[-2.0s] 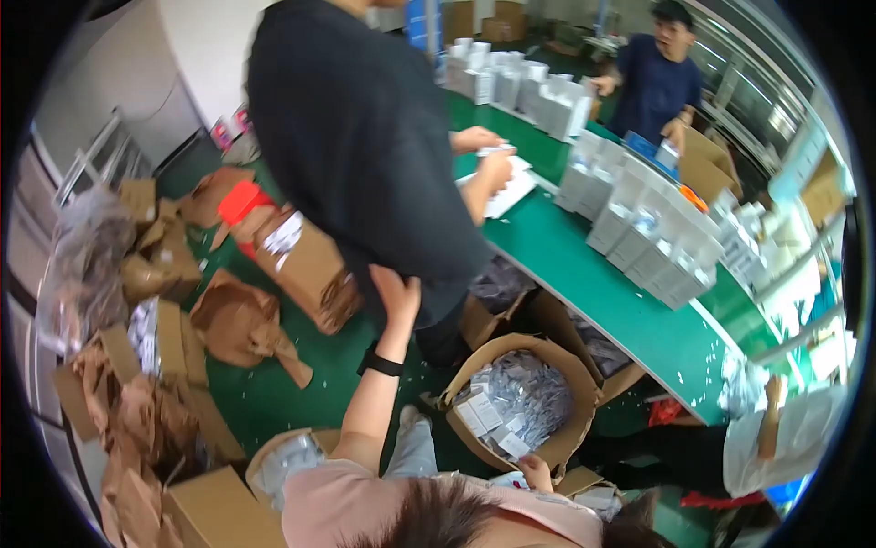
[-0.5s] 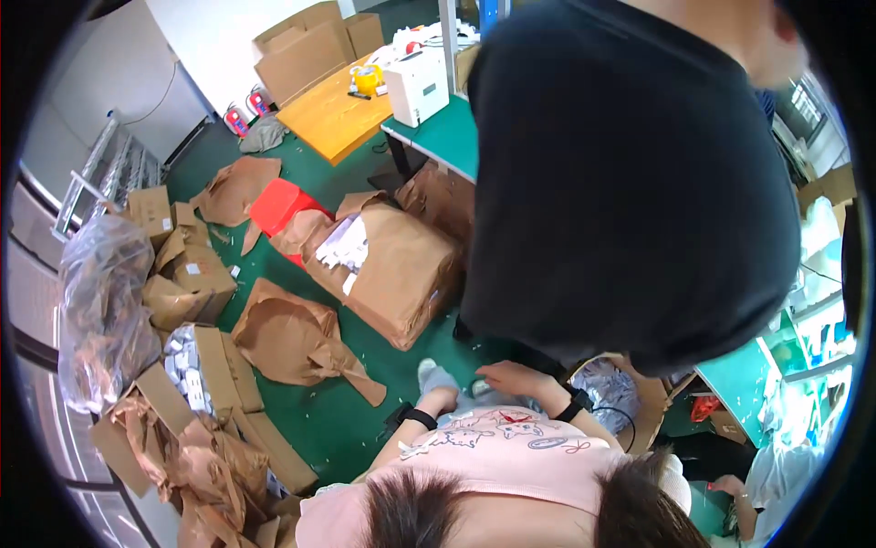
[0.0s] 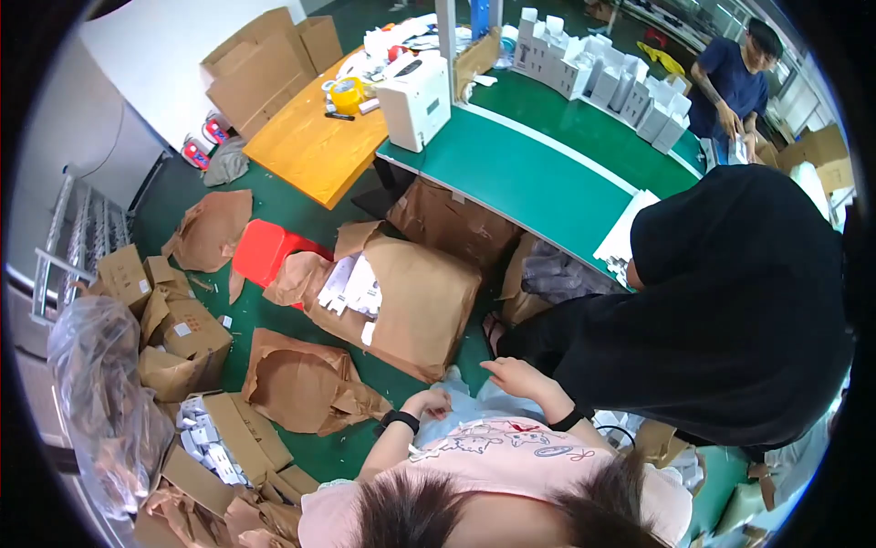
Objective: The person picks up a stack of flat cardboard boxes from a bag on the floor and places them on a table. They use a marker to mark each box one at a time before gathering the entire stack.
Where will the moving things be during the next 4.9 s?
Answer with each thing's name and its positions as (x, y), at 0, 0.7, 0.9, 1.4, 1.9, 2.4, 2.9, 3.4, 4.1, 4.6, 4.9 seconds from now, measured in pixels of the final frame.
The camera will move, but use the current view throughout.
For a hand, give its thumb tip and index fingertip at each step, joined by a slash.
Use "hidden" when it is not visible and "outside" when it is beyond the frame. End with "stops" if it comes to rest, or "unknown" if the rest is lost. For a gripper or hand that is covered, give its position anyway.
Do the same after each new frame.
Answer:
black marker pen: (339, 116) (339, 116) (339, 116) (339, 116) (354, 127) (553, 219) (510, 304) (517, 309) (487, 380) (443, 371) (386, 339)
black marker cap: (350, 118) hidden hidden hidden (338, 132) (516, 221) (510, 247) (433, 266) (410, 434) (371, 406) hidden
left hand: (449, 408)/(448, 410) (372, 185)/(365, 177) (353, 153)/(344, 145) (353, 125)/(352, 128) (342, 135)/(339, 127) (501, 229)/(506, 221) (515, 249)/(523, 243) (425, 257)/(433, 253) (406, 423)/(406, 417) (372, 397)/(373, 391) (296, 395)/(297, 391)
right hand: (493, 379)/(485, 367) (529, 328)/(526, 316) (527, 296)/(529, 282) (519, 329)/(525, 321) (514, 276)/(519, 259) (542, 216)/(538, 218) (498, 276)/(500, 287) (506, 281)/(508, 292) (472, 363)/(470, 372) (433, 358)/(431, 349) (384, 326)/(382, 317)

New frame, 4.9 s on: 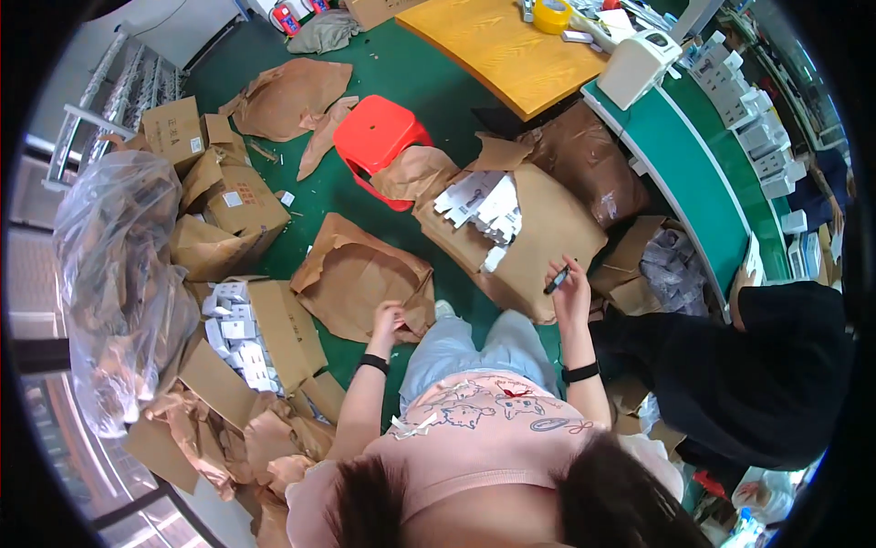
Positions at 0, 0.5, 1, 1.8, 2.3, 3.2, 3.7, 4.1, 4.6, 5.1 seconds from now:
black marker pen: (558, 279) (520, 230) (510, 222) (476, 204) (393, 190) (351, 165) (280, 144) (288, 148) (491, 84) (448, 81)
left hand: (392, 315)/(393, 310) (313, 313)/(316, 310) (274, 265)/(271, 266) (286, 154)/(286, 154) (251, 132)/(252, 131) (357, 13)/(361, 10) (433, 24)/(441, 23) (435, 33)/(442, 32) (429, 17)/(437, 15) (433, 24)/(439, 22)
right hand: (566, 267)/(559, 256) (510, 230)/(531, 222) (499, 221)/(529, 224) (473, 197)/(502, 216) (401, 184)/(422, 202) (368, 171)/(365, 170) (290, 141)/(291, 141) (300, 142)/(300, 144) (503, 95)/(507, 99) (461, 88)/(464, 88)

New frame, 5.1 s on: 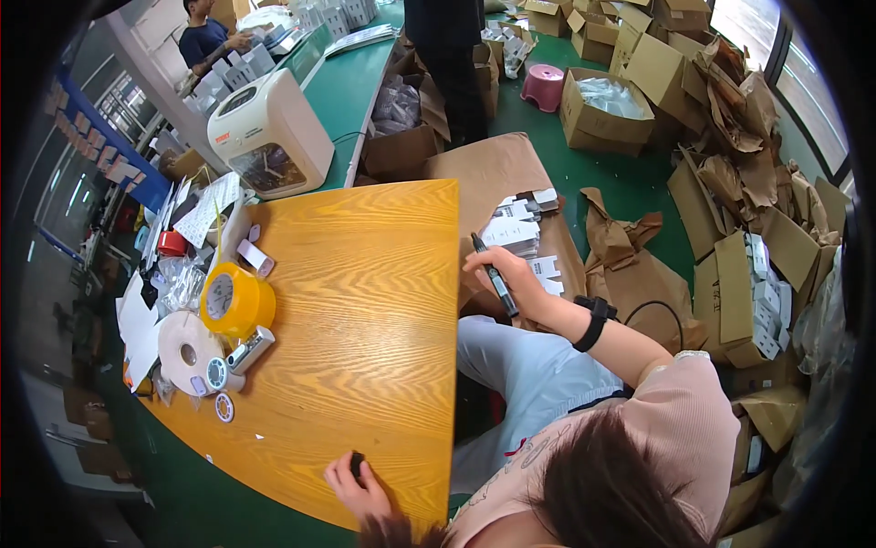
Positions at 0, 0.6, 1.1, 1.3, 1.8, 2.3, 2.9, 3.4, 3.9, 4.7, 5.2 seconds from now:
black marker pen: (495, 278) (511, 345) (536, 326) (551, 307) (577, 280) (619, 264) (616, 272) (657, 238) (610, 209) (430, 286) (381, 289)
black marker cap: (357, 464) (320, 480) (268, 421) (277, 404) stops
stack of flat white boxes: (511, 230) (511, 230) (511, 230) (511, 230) (511, 230) (504, 243) (505, 242) (550, 256) (557, 243) (363, 385) (366, 377)
left hand: (363, 466)/(353, 458) (326, 477)/(315, 470) (272, 420)/(261, 419) (283, 406)/(265, 400) (533, 364)/(513, 349) (491, 246)/(494, 249) (494, 239)/(495, 242) (544, 271)/(542, 271) (560, 296)/(525, 266) (417, 367)/(374, 349) (363, 424)/(325, 411)
right hand: (477, 271)/(476, 263) (499, 345)/(495, 340) (522, 325)/(517, 323) (532, 305)/(529, 302) (561, 279)/(558, 277) (610, 253)/(600, 255) (606, 262)/(597, 265) (649, 224)/(642, 220) (605, 214)/(579, 185) (407, 303)/(404, 257) (358, 314)/(353, 267)

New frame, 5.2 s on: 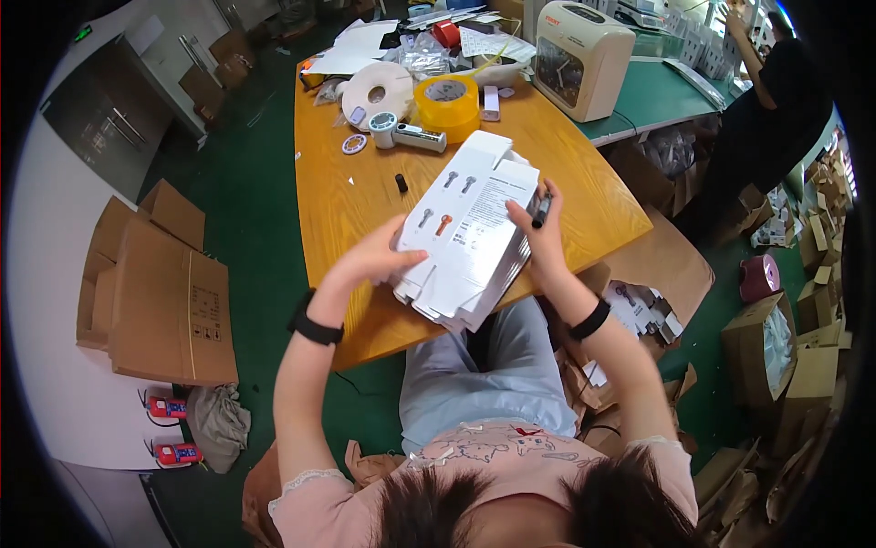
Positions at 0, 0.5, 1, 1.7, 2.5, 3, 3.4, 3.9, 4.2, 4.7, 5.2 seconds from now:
black marker pen: (542, 210) (519, 138) (476, 173) (481, 202) (488, 238) (561, 242) (578, 218) (610, 236) (610, 202) (500, 173) (514, 219)
flat white printed box: (468, 230) (471, 221) (477, 229) (476, 231) (471, 231) (485, 219) (521, 194) (549, 175) stops
left hand: (426, 250)/(415, 217) (453, 270)/(421, 236) (460, 286)/(430, 244) (460, 287)/(428, 249) (455, 294)/(427, 250) (471, 291)/(455, 257) (472, 278)/(453, 245) (456, 285)/(425, 247) (457, 287)/(426, 250) (472, 294)/(438, 253) (470, 294)/(437, 255)
right hand: (514, 201)/(544, 179) (491, 136)/(490, 123) (439, 192)/(454, 192) unknown

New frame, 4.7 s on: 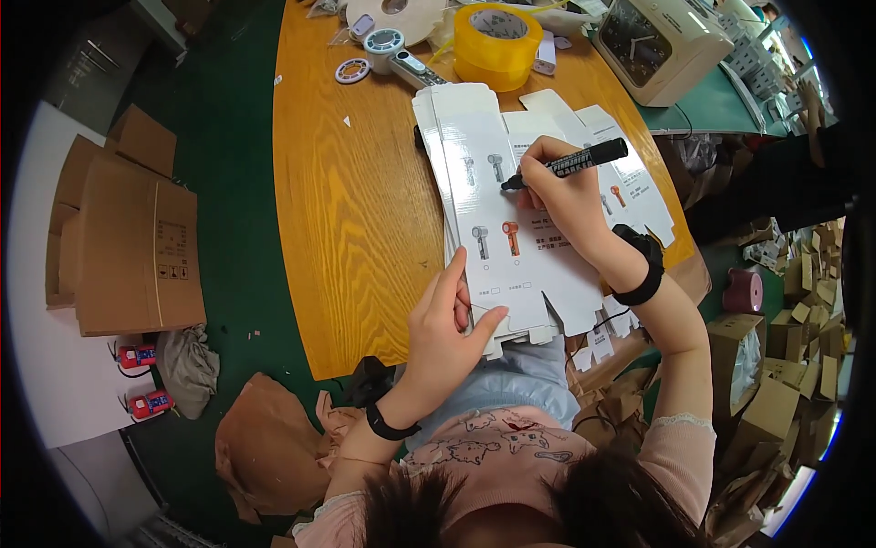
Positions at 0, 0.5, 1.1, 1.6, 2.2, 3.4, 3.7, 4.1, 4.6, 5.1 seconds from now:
black marker pen: (567, 164) (582, 243) (753, 289) (635, 207) (560, 170) (675, 228) (556, 170) (554, 171) (548, 281) (766, 277)
stack of flat white boxes: (509, 222) (502, 223) (498, 244) (515, 228) (507, 223) (518, 223) (512, 223) (510, 220) (509, 223) (505, 232)
flat white printed box: (512, 219) (506, 218) (513, 219) (621, 166) (621, 166) hidden hidden hidden hidden hidden
flat white printed box: hidden hidden hidden (514, 224) (508, 220) (620, 193) (620, 193) (620, 193) (620, 193) hidden
flat white printed box: hidden hidden hidden hidden hidden (516, 218) (511, 220) (510, 217) (509, 219) (606, 163)
left hand: (501, 313)/(463, 252) (497, 310)/(461, 253) (520, 323)/(469, 251) (492, 305)/(445, 255) (494, 315)/(461, 267) (511, 293)/(475, 252) (498, 320)/(460, 287) (500, 320)/(462, 285) (495, 315)/(460, 276) (606, 279)/(571, 216)
right hand: (521, 163)/(524, 177) (534, 236)/(536, 247) (766, 264)/(748, 262) (596, 192)/(590, 200) (514, 172)/(514, 181) (642, 201)/(630, 209) (509, 173)/(509, 182) (512, 177)/(510, 185) (501, 285)/(506, 279) (773, 255)/(752, 240)

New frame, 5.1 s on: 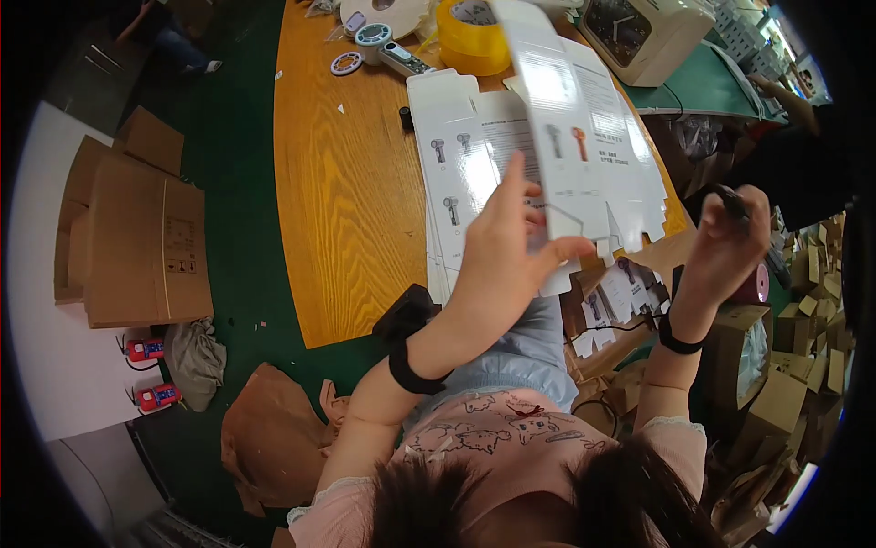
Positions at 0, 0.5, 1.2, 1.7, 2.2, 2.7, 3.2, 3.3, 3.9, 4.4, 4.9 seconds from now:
black marker pen: (750, 230) (528, 136) (532, 230) (643, 206) (605, 151) (525, 139) (520, 227) (512, 232) (723, 205) (525, 137) (552, 174)
flat white printed box: (476, 189) (492, 186) (485, 187) (488, 197) (592, 150) (592, 150) (592, 150) (592, 150) hidden hidden hidden
flat white printed box: hidden hidden hidden hidden (492, 185) (490, 189) (488, 189) (490, 189) (607, 140) (593, 141) (593, 141)
left hand: (578, 235)/(540, 176) (480, 280)/(439, 252) (476, 276)/(438, 251) (458, 275)/(428, 250) (478, 259)/(437, 227) (471, 272)/(438, 252) (475, 268)/(441, 248) (477, 270)/(444, 249) (553, 227)/(512, 178) (473, 271)/(439, 251) (469, 268)/(438, 245)
right hand: (755, 207)/(731, 193) (487, 144)/(488, 155) (485, 229)/(491, 229) (620, 181)/(603, 194) (563, 137)/(557, 146) (485, 146)/(487, 155) (472, 236)/(479, 241) (472, 240)/(479, 245) (704, 160)/(699, 152) (482, 141)/(487, 151) (492, 178)/(497, 191)

